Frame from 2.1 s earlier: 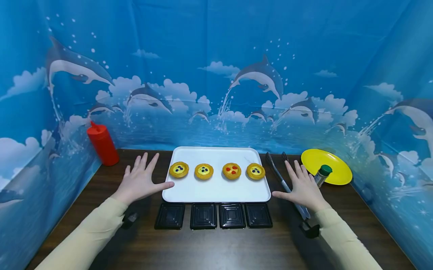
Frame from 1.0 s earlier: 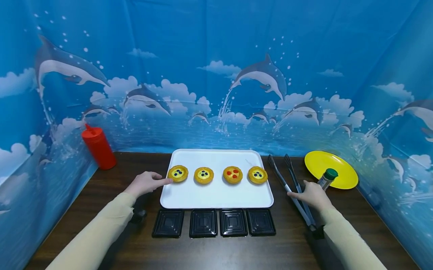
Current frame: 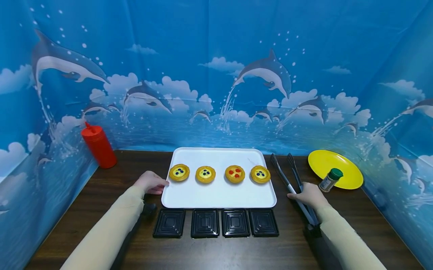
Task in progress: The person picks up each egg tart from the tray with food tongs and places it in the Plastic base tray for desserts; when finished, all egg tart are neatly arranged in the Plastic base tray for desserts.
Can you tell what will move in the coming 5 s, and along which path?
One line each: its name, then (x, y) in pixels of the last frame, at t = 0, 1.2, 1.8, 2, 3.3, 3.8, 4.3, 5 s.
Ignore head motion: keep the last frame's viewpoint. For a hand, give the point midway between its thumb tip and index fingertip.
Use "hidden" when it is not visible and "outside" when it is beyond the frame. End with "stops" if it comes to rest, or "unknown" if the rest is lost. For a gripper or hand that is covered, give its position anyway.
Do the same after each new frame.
metal food tongs: (297, 188) (301, 187) (311, 184) (312, 186) (297, 195) (289, 191) (286, 190) (295, 194)
right hand: (291, 193) (297, 189) (310, 188) (312, 190) (295, 199) (287, 194) (284, 194) (294, 198)

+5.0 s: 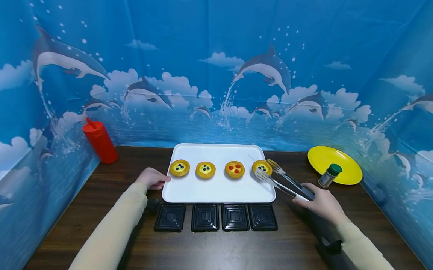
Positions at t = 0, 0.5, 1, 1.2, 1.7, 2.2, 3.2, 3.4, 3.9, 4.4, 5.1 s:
metal food tongs: (294, 190) (304, 201) (307, 215) (308, 221) (308, 231) (306, 232) (307, 231) (308, 230) (304, 220) (292, 201) (278, 187)
blueberry egg tart: (262, 170) (267, 178) (267, 191) (266, 198) (264, 211) stops
right hand: (293, 194) (304, 204) (308, 218) (309, 223) (308, 233) (305, 235) (307, 235) (307, 234) (304, 224) (291, 204) (278, 191)

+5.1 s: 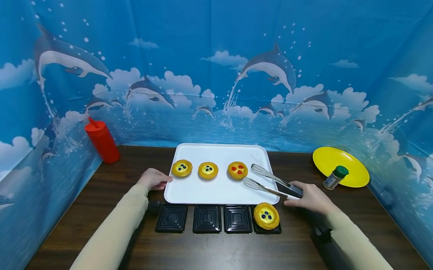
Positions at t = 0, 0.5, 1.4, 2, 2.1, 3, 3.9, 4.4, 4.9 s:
metal food tongs: (281, 189) (274, 184) (269, 182) (272, 183) (272, 184) (282, 201) (285, 219) (286, 224) (284, 225)
strawberry egg tart: (237, 170) (237, 170) (237, 168) (239, 169) (240, 169) (243, 185) (242, 203) (241, 208) (240, 211)
right hand: (282, 193) (274, 188) (268, 185) (271, 187) (272, 188) (282, 204) (284, 221) (284, 226) (282, 227)

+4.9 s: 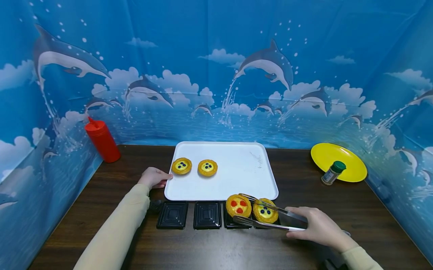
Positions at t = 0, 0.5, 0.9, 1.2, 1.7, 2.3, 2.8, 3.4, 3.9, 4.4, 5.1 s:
metal food tongs: (282, 220) (281, 220) (280, 220) (280, 220) (282, 220) (283, 220) (283, 215) (275, 195) (265, 179) (254, 175) (245, 170)
right hand: (280, 222) (279, 223) (279, 223) (279, 223) (279, 223) (281, 223) (282, 217) (273, 198) (262, 182) (251, 177) (242, 173)

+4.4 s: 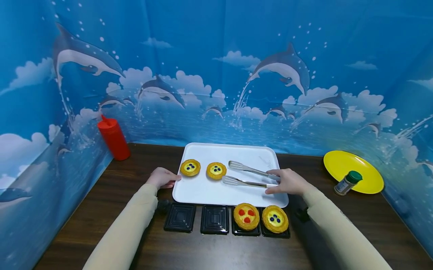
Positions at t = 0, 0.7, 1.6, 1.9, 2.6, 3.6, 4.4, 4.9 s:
metal food tongs: (264, 180) (255, 175) (253, 174) (257, 175) (265, 196) (262, 217) (263, 219) (264, 220)
blueberry egg tart: (216, 170) (216, 170) (215, 167) (217, 165) (221, 184) (215, 207) (215, 211) (215, 214)
right hand: (261, 182) (251, 177) (250, 176) (254, 178) (264, 199) (260, 219) (260, 222) (261, 223)

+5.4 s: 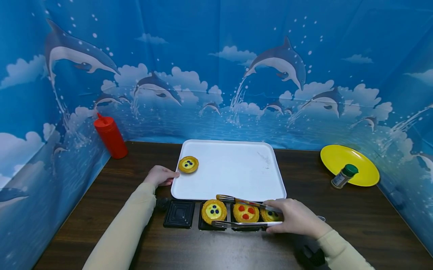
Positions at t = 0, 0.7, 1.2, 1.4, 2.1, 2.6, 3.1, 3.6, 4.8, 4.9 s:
metal food tongs: (262, 214) (264, 213) (263, 205) (261, 200) (251, 175) (243, 166) (237, 168) hidden (229, 168) (230, 168)
right hand: (259, 218) (262, 215) (260, 208) (257, 203) (247, 178) (239, 170) (233, 171) unknown

